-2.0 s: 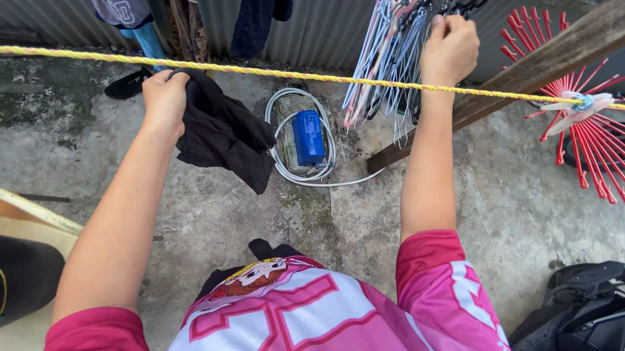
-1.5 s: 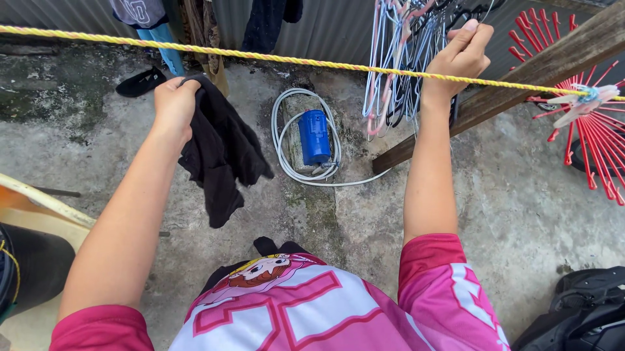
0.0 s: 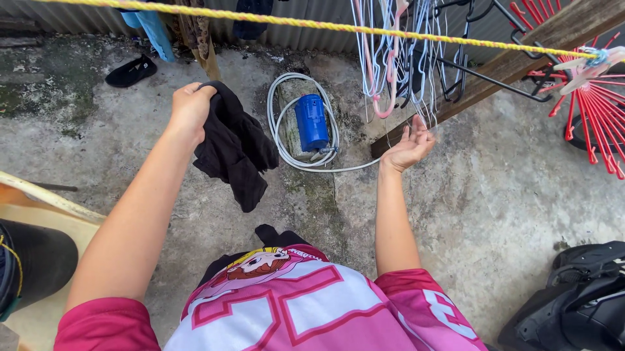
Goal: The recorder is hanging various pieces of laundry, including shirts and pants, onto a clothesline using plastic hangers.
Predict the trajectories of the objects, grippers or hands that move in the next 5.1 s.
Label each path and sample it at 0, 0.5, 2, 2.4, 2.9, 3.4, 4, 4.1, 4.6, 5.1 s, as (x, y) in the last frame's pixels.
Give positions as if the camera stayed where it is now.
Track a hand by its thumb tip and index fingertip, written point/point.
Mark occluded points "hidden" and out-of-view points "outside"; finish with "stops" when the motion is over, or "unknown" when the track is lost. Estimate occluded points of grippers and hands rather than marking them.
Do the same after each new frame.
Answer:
black shirt: (236, 144) (229, 152) (302, 155) (352, 143) (358, 134) (337, 136) (300, 140) (282, 128) (155, 155) (30, 166)
white wire hanger: hidden hidden (389, 127) (414, 153) (410, 138) (405, 133) (367, 145) (343, 136) (199, 128) (155, 94)
left hand: (215, 89)/(219, 89) (218, 92)/(222, 92) (343, 102)/(341, 83) (382, 110)/(367, 90) (359, 60)/(365, 60) (388, 73)/(393, 76) (291, 96)/(289, 97) (265, 90)/(254, 82) (169, 117)/(162, 109) (118, 112)/(112, 113)
right hand: (428, 135)/(425, 130) (396, 119)/(385, 103) (395, 142)/(394, 137) (400, 151)/(400, 140) (411, 156)/(409, 147) (412, 162)/(409, 156) (363, 139)/(362, 136) (344, 133)/(345, 130) (198, 127)/(197, 130) (124, 109)/(122, 115)

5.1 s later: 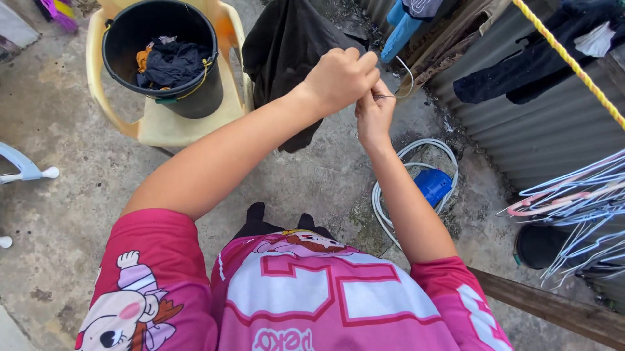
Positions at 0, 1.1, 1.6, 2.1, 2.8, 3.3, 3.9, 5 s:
black shirt: (288, 63) (333, 97) (330, 93) (350, 101) (363, 97) (393, 86) (400, 58) (397, 48)
white wire hanger: (389, 90) (420, 93) (388, 61) (396, 54) (420, 54) (456, 9) outside outside
left hand: (361, 81)/(359, 79) (366, 50)/(363, 47) (315, 41)/(316, 41) (334, 43)/(334, 41) (360, 43)/(361, 40) (420, 41)/(419, 28) (416, 10)/outside (356, 31)/(357, 30)
right hand: (363, 80)/(356, 82) (372, 102)/(383, 89) (438, 66)/(435, 57) (443, 67)/(435, 69) (434, 71)/(436, 68) (446, 49)/(452, 52) (446, 16)/(449, 21) (413, 69)/(425, 72)

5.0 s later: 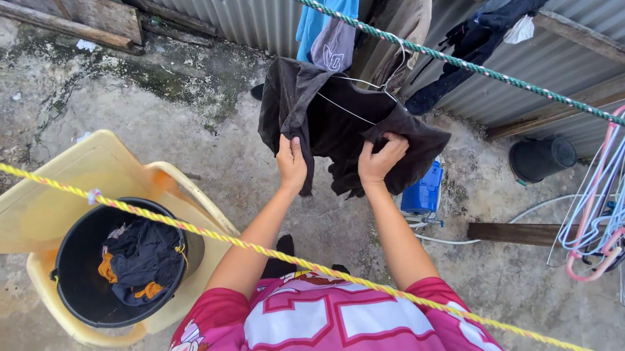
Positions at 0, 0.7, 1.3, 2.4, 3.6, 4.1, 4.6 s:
black shirt: (344, 127) (344, 145) (352, 142) (348, 149) (342, 148) (343, 148) (347, 153)
left hand: (295, 136)/(294, 128) (324, 177)/(317, 170) (313, 176)/(312, 170) (325, 182)/(321, 183) (324, 183)/(319, 183) (328, 185)/(322, 182) (328, 181)/(330, 181)
right hand: (370, 136)/(385, 135) (360, 173)/(378, 164) (364, 192)/(377, 190) (333, 181)/(337, 184) (331, 180)/(331, 181) (330, 175)/(334, 182) (334, 173)/(334, 176)

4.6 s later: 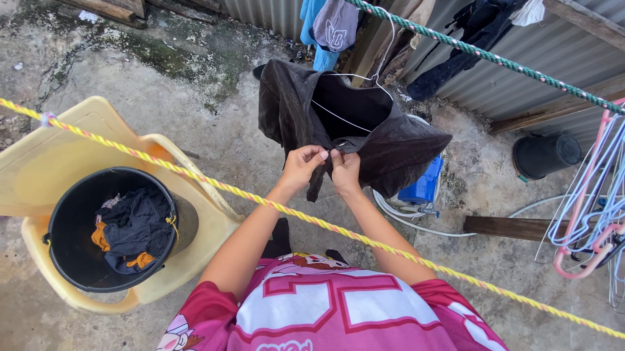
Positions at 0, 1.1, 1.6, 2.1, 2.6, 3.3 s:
black shirt: (347, 127) (346, 137) (339, 144) (331, 87) (329, 87) (307, 12)
white wire hanger: (357, 96) (357, 96) (342, 67) (367, 59) (381, 74) hidden
left hand: (326, 154)/(327, 154) (332, 168)/(331, 168) (308, 98)/(281, 80) (355, 94)/(348, 92) (295, 29)/outside (235, 97)/(200, 74)
right hand: (332, 148)/(332, 151) (348, 165)/(356, 162) (373, 109)/(378, 100) (372, 97)/(377, 88) (388, 111)/(391, 101) outside

